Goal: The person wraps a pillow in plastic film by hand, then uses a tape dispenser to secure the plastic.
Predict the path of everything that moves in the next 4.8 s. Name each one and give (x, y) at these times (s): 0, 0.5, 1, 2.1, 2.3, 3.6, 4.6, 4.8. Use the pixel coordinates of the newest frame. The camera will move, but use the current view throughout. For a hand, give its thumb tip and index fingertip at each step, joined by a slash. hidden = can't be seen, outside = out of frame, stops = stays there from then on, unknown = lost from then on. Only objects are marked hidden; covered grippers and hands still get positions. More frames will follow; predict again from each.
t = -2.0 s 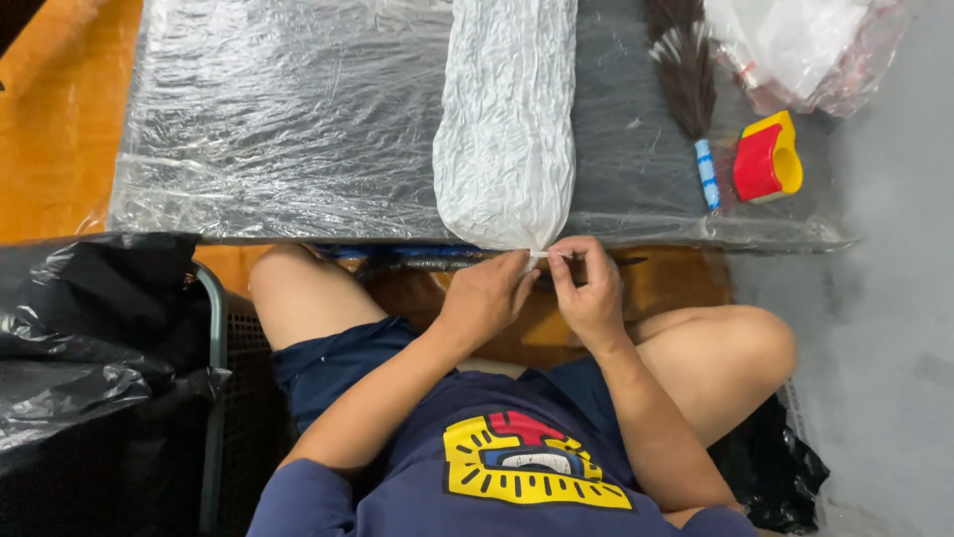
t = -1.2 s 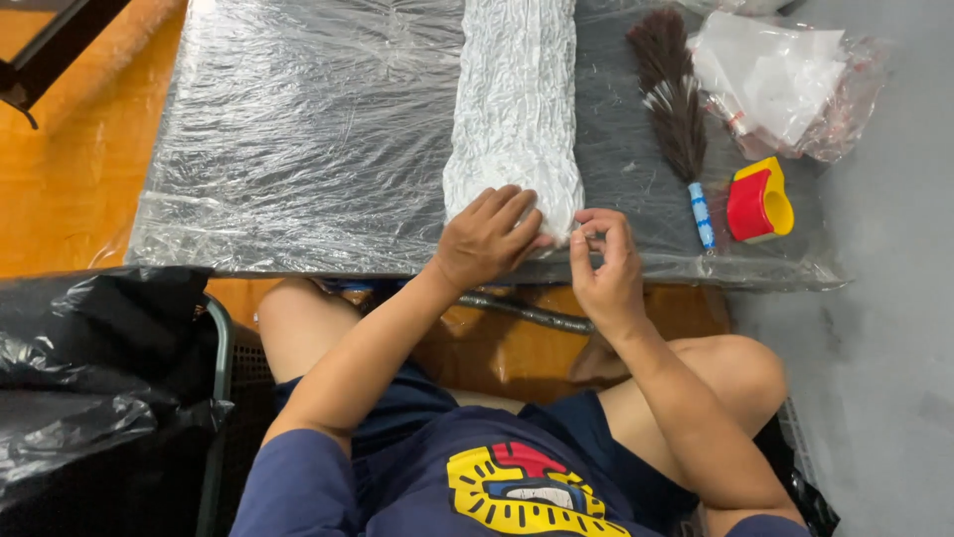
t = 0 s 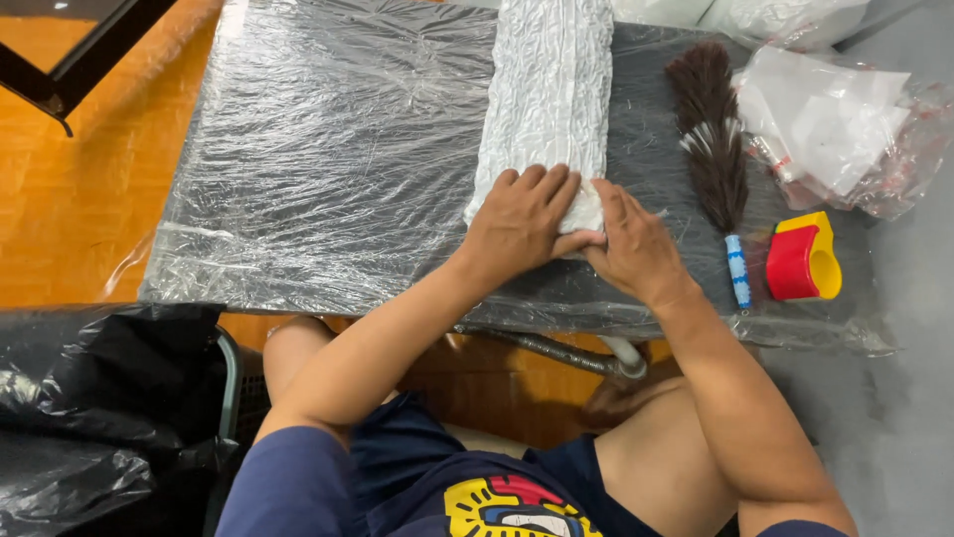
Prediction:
white pillow in plastic film: (547, 119) (546, 120) (546, 105) (558, 110) (555, 101) (538, 202) (545, 182) (546, 178)
left hand: (597, 244)/(577, 179) (595, 206)/(566, 200) (582, 175)/(562, 197) (552, 275)/(555, 175) (522, 268)/(550, 173) (536, 341)/(542, 263) (565, 334)/(556, 231) (566, 320)/(551, 233)
right hand: (575, 237)/(593, 182) (564, 237)/(612, 161) (531, 265)/(568, 182) (540, 255)/(569, 173) (532, 258)/(567, 169) (549, 331)/(556, 263) (552, 256)/(553, 245) (560, 237)/(574, 223)

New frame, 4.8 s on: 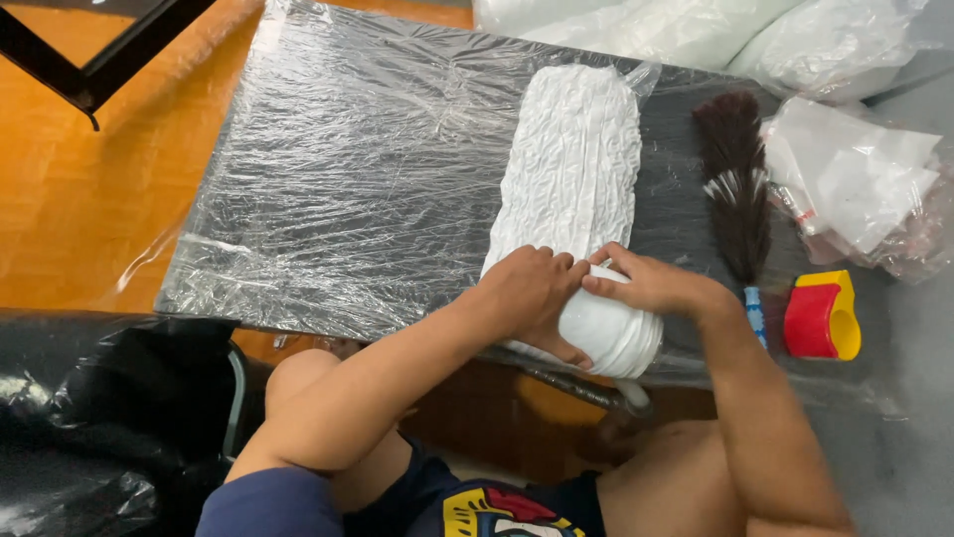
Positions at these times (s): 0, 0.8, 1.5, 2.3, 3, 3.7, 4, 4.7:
white pillow in plastic film: (574, 221) (577, 186) (580, 187) (585, 187) stops
left hand: (586, 370)/(575, 276) (612, 268)/(577, 228) (619, 204)/(600, 168) (634, 200)/(583, 186) (632, 171)/(589, 174) (625, 142)/(589, 168) (620, 137)/(590, 151) (594, 119)/(540, 125)
right hand: (584, 282)/(596, 264) (609, 214)/(596, 213) (607, 182)/(600, 199) (609, 164)/(604, 189) (616, 166)/(603, 174) (617, 152)/(615, 145) (623, 140)/(619, 146) (586, 130)/(613, 167)

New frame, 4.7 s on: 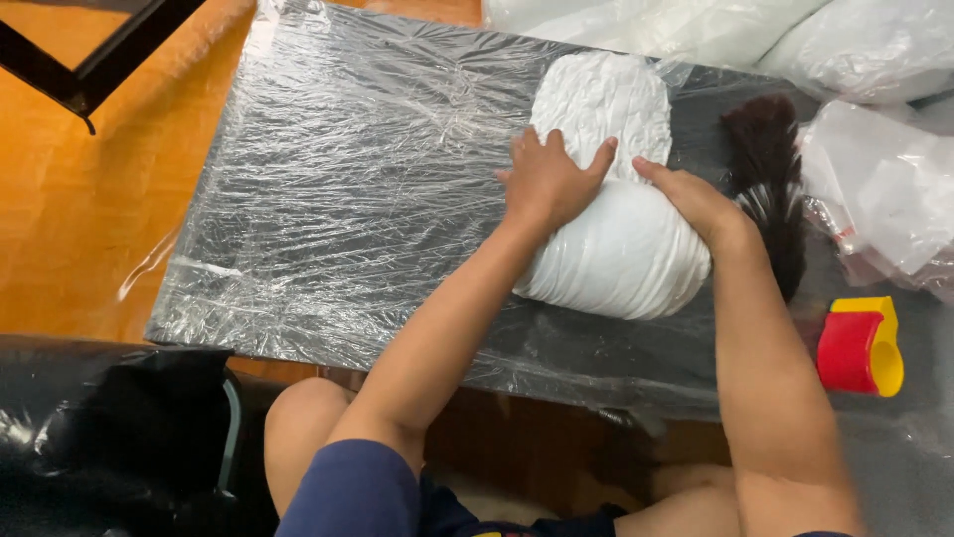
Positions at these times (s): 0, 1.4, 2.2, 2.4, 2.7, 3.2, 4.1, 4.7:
white pillow in plastic film: (611, 206) (570, 284) (572, 298) (568, 288) (571, 268) (577, 244) (575, 230) (589, 216)
left hand: (617, 136)/(554, 136) (544, 225)/(491, 236) (626, 393)/(596, 281) (626, 377)/(595, 271) (629, 338)/(587, 250) (637, 267)/(580, 222) (634, 197)/(574, 176) (652, 148)/(617, 129)
right hand: (609, 151)/(637, 185) (596, 237)/(618, 258) (647, 231)/(649, 228) (611, 297)/(612, 263) (607, 263)/(606, 240) (608, 194)/(605, 210) (546, 91)/(561, 58) (580, 135)/(583, 88)

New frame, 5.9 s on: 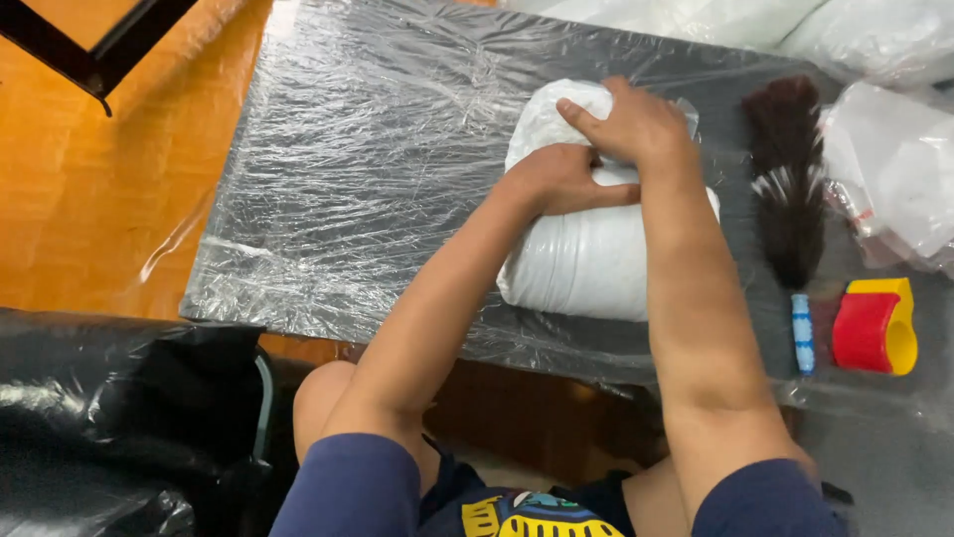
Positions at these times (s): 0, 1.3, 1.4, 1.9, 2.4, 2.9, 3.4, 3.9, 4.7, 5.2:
white pillow in plastic film: (596, 216) (599, 295) (601, 285) (607, 247) (594, 263) (597, 299) (599, 339) (603, 358) (605, 366) (602, 332)
left hand: (643, 197)/(602, 176) (641, 333)/(607, 226) (641, 324)/(606, 220) (681, 207)/(626, 162) (660, 242)/(594, 140) (619, 353)/(590, 205) (580, 427)/(580, 264) (629, 327)/(617, 223) (583, 441)/(593, 262) (579, 415)/(608, 246)
right hand: (561, 108)/(615, 91) (539, 205)/(607, 215) (534, 191)/(607, 214) (559, 159)/(605, 179) (575, 172)/(607, 178) (594, 197)/(601, 201) (563, 383)/(623, 243) (569, 403)/(619, 260) (574, 405)/(618, 268) (573, 376)/(612, 257)

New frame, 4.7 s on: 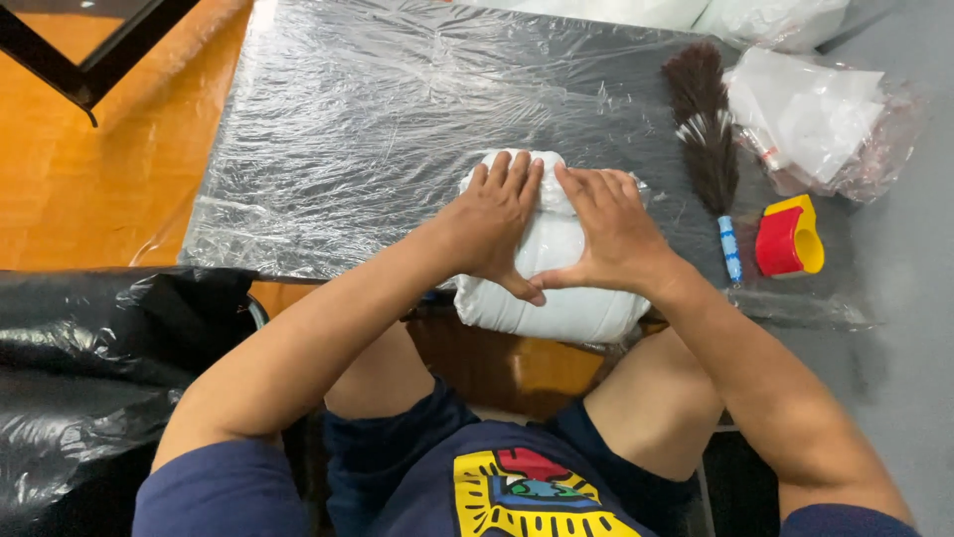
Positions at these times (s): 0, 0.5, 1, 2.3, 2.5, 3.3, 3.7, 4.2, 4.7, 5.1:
white pillow in plastic film: (555, 251) (550, 225) (552, 223) (547, 230) (545, 219) (551, 199) (548, 201) (554, 206) stops
left hand: (542, 315)/(537, 166) (539, 301)/(548, 152) (538, 293)/(546, 160) (537, 308)/(556, 175) (538, 295)/(558, 160) (558, 288)/(582, 157) (560, 291)/(577, 174) (560, 291)/(573, 180) (561, 298)/(567, 188) (564, 298)/(572, 190)
right hand: (533, 290)/(557, 166) (530, 269)/(550, 156) (553, 280)/(560, 154) (558, 298)/(568, 194) (560, 284)/(569, 178) (567, 273)/(579, 182) (566, 284)/(579, 188) (611, 228)/(621, 175) (759, 240)/(801, 241) (763, 247)/(782, 257)

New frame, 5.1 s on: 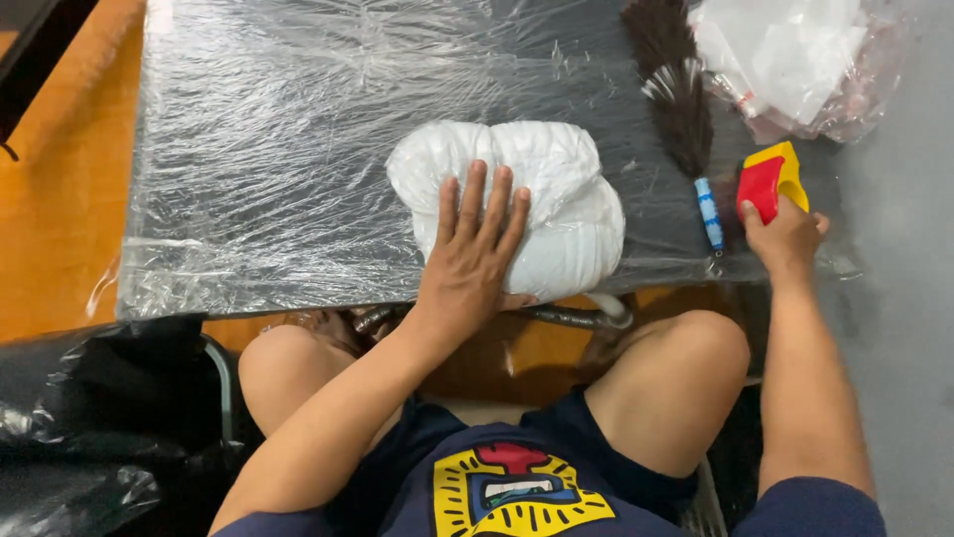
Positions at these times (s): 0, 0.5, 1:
red and yellow tape dispenser: (771, 182) (786, 112) (601, 90)
right hand: (746, 203)/(768, 210) (787, 109)/(795, 103) (671, 11)/(631, 58)

